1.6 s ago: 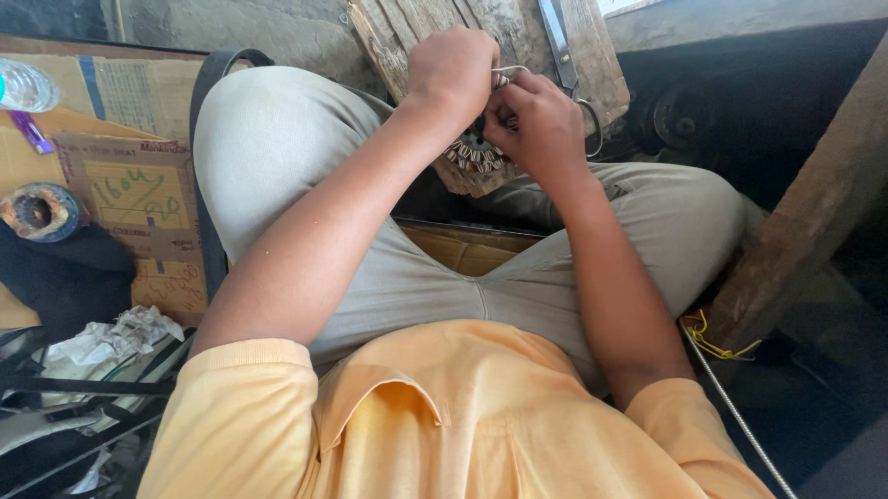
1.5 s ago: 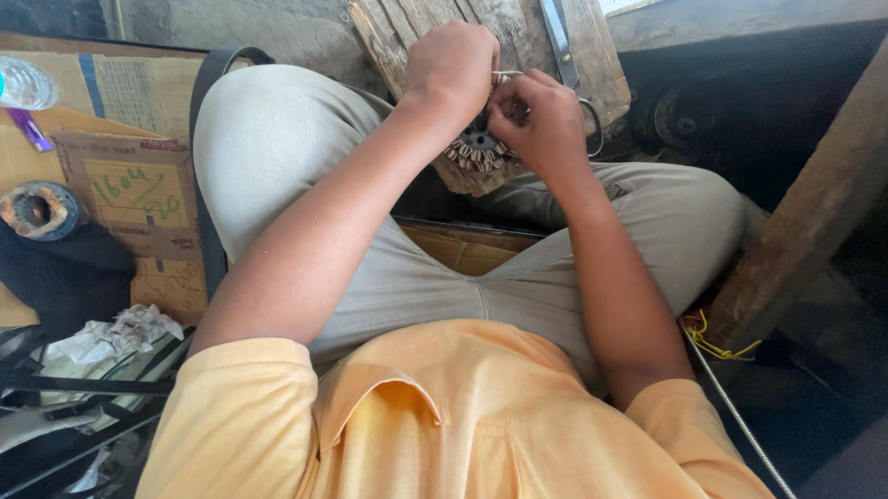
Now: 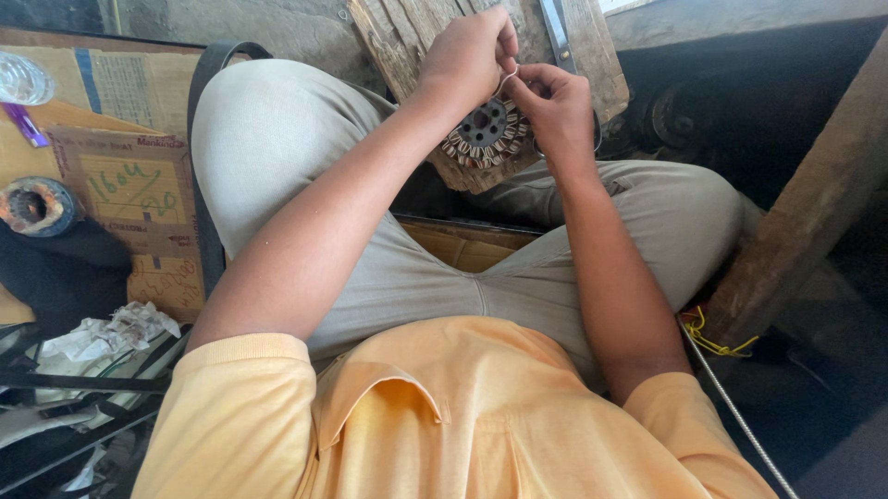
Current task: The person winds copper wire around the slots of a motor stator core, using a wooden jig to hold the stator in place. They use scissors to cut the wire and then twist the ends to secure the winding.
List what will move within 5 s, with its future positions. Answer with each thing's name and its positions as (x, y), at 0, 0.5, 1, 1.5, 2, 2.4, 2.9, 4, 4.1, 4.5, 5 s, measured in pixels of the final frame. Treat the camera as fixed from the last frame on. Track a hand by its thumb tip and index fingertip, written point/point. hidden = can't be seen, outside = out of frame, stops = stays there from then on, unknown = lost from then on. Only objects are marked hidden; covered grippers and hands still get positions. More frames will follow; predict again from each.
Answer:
white string with copper wire tip: (509, 75) (521, 68) (517, 71) (501, 93) (518, 80) (538, 78) (542, 86) (544, 77) (543, 78) (542, 61) (536, 56)
left hand: (498, 61)/(507, 50) (490, 59)/(506, 47) (498, 52)/(502, 46) (466, 12)/(476, 12) (532, 4)/(527, 17) (530, 20)/(527, 19) (498, 115)/(512, 60) (520, 88)/(520, 79) (522, 87)/(521, 79) (522, 80)/(520, 71) (546, 50)/(541, 41)
right hand: (508, 80)/(510, 78) (513, 73)/(535, 35) (523, 74)/(527, 65) (515, 102)/(519, 92) (507, 103)/(508, 90) (582, 29)/(561, 52) (622, 6)/(611, 45) outside/(599, 37) outside/(603, 35) (580, 20)/(555, 7) (521, 82)/(537, 81)

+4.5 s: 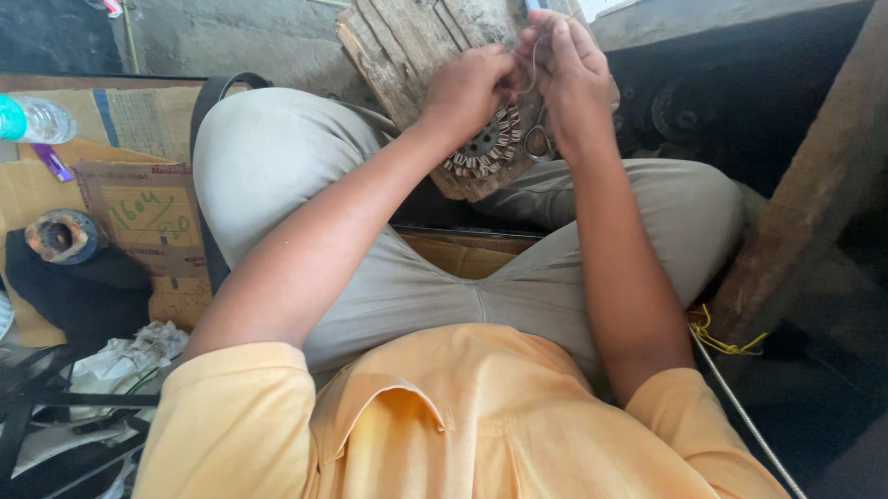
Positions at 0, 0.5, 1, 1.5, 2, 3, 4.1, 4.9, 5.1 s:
large metal scissors: (540, 90) (540, 90) (540, 90) (540, 90) (542, 61) (571, 195) (493, 197) stops
white string with copper wire tip: (533, 69) (527, 65) (534, 64) (505, 96) (513, 86) (506, 78) (505, 86) (506, 88) hidden
left hand: (515, 88)/(512, 80) (536, 58)/(530, 50) (505, 84)/(506, 71) (508, 85)/(503, 76) (517, 87)/(513, 78) (510, 48)/(508, 47) (476, 110)/(481, 97) stops
right hand: (567, 26)/(541, 16) (513, 91)/(530, 89) (515, 80)/(529, 95) (498, 111)/(518, 118) (546, 51)/(561, 67) (631, 220)/(579, 237) (527, 231)/(515, 256) (510, 235)/(508, 259) (512, 234)/(508, 258)

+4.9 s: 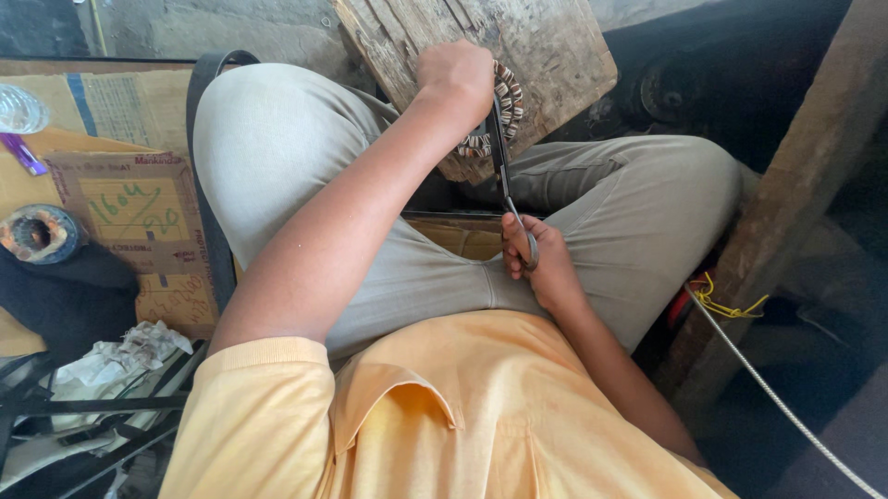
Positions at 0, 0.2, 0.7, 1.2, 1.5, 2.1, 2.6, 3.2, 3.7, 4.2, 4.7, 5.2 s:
large metal scissors: (501, 169) (504, 167) (500, 168) (500, 170) (500, 168) (498, 166) (501, 166) (500, 170) (553, 42) outside outside outside
white string with copper wire tip: (497, 67) hidden hidden hidden hidden hidden hidden hidden outside outside outside outside
left hand: (469, 93)/(472, 81) (469, 92)/(471, 83) (470, 89)/(473, 81) (468, 90)/(470, 82) (469, 89)/(473, 79) (468, 89)/(472, 80) (470, 92)/(473, 82) (456, 90)/(457, 92) outside/(488, 5) outside/(512, 4) outside/(511, 1) outside
right hand: (510, 215)/(507, 239) (512, 214)/(507, 238) (503, 216)/(506, 243) (504, 217)/(506, 242) (501, 216)/(505, 241) (486, 217)/(497, 247) (492, 215)/(504, 246) (498, 224)/(504, 250) (530, 88)/(561, 99) (521, 40)/(528, 33) outside (538, 6)/outside

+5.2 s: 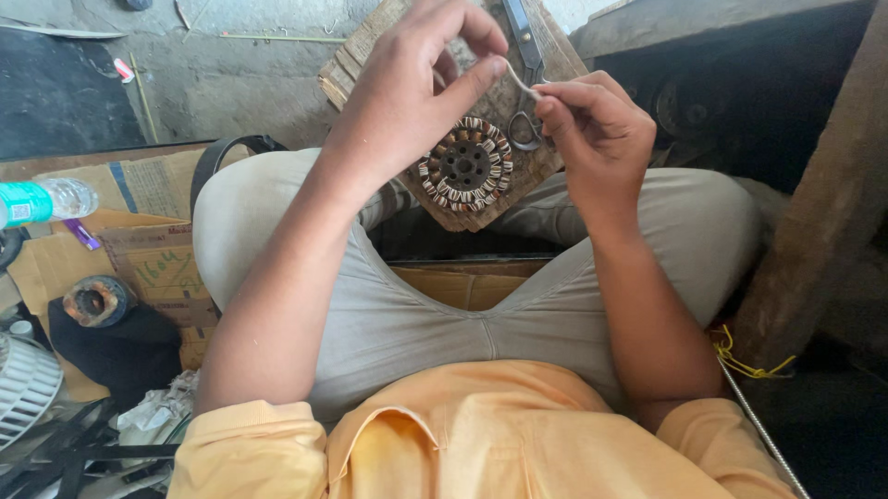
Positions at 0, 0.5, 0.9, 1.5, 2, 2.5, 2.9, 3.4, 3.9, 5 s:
white string with copper wire tip: (520, 82) (531, 88) (544, 103) (548, 110) (546, 110) (548, 110) (550, 111) (546, 114) (547, 128) (548, 104)
left hand: (496, 68)/(489, 51) (505, 77)/(513, 67) (518, 97)/(521, 84) (529, 101)/(519, 96) (524, 100)/(529, 96) (525, 99)/(523, 92) (529, 102)/(529, 83) (526, 101)/(528, 87) (542, 112)/(548, 108) (523, 107)/(522, 86)
right hand: (540, 102)/(538, 89) (547, 98)/(559, 90) (553, 106)/(571, 111) (554, 117)/(565, 126) (545, 120)/(554, 132) (551, 118)/(568, 127) (553, 120)/(564, 123) (546, 122)/(560, 124) (544, 126)/(562, 136) (555, 119)/(570, 122)

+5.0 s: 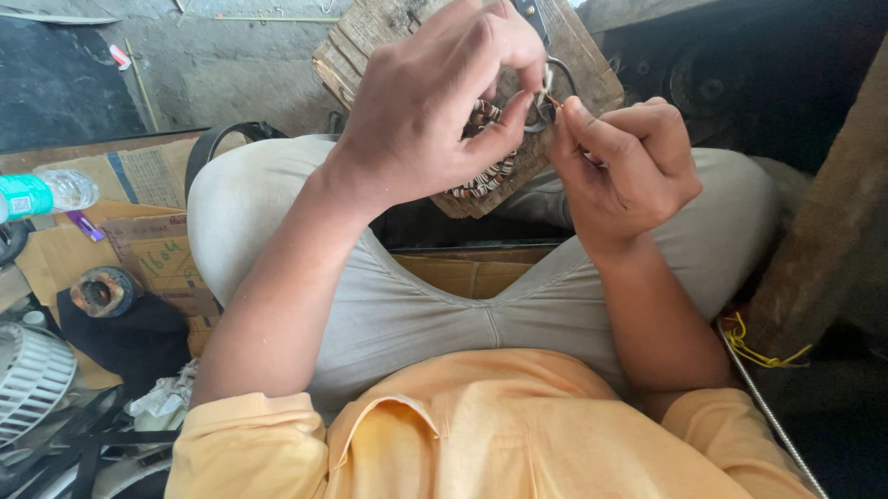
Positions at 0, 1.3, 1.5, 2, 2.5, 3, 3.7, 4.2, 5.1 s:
white string with copper wire tip: (545, 90) (543, 97) (532, 98) (542, 105) (547, 98) (539, 108) (541, 100) (537, 99) (544, 112)
left hand: (517, 95)/(513, 73) (532, 100)/(502, 65) (524, 95)/(508, 71) (536, 95)/(489, 69) (531, 115)/(504, 80) (534, 121)/(499, 77) (524, 115)/(471, 75) (527, 108)/(480, 81) (535, 117)/(487, 83)
right hand: (556, 103)/(571, 108) (556, 114)/(563, 116) (543, 113)/(551, 117) (556, 111)/(568, 114) (563, 108)/(582, 114) (556, 123)/(568, 134) (521, 150)/(542, 132) (535, 111)/(550, 104) (544, 118)/(560, 116)

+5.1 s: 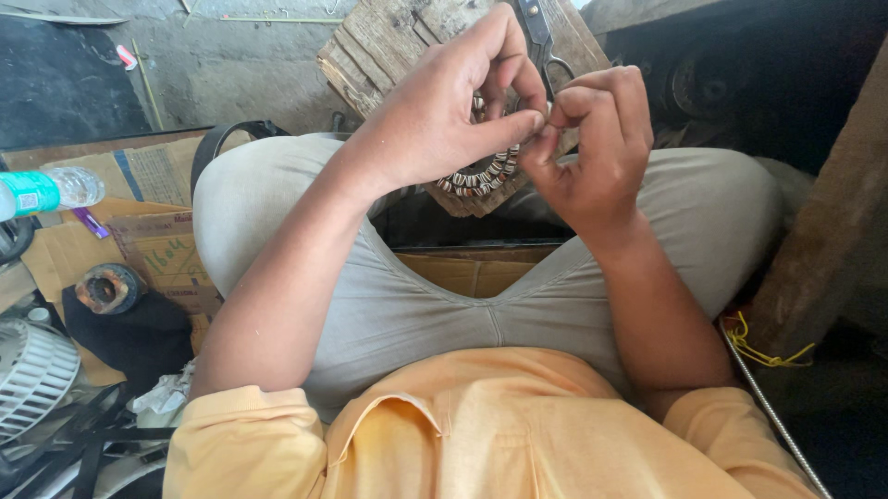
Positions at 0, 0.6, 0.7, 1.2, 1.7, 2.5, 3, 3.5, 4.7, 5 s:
white string with copper wire tip: (548, 111) (549, 108) (547, 102) (539, 92) (538, 108) (543, 118) (552, 114) (542, 114) (537, 102) (545, 110)
left hand: (539, 115)/(491, 81) (540, 114)/(490, 75) (538, 107)/(484, 72) (531, 99)/(490, 66) (532, 105)/(493, 74) (536, 116)/(494, 79) (539, 112)/(499, 75) (532, 111)/(491, 67) (529, 107)/(481, 61) (538, 106)/(499, 71)
right hand: (548, 118)/(564, 115) (571, 99)/(588, 96) (575, 94)/(603, 89) (534, 106)/(573, 99) (536, 105)/(571, 91) (542, 119)/(575, 91) (555, 116)/(598, 78) (541, 115)/(586, 76) (521, 97)/(560, 64) (538, 111)/(588, 72)

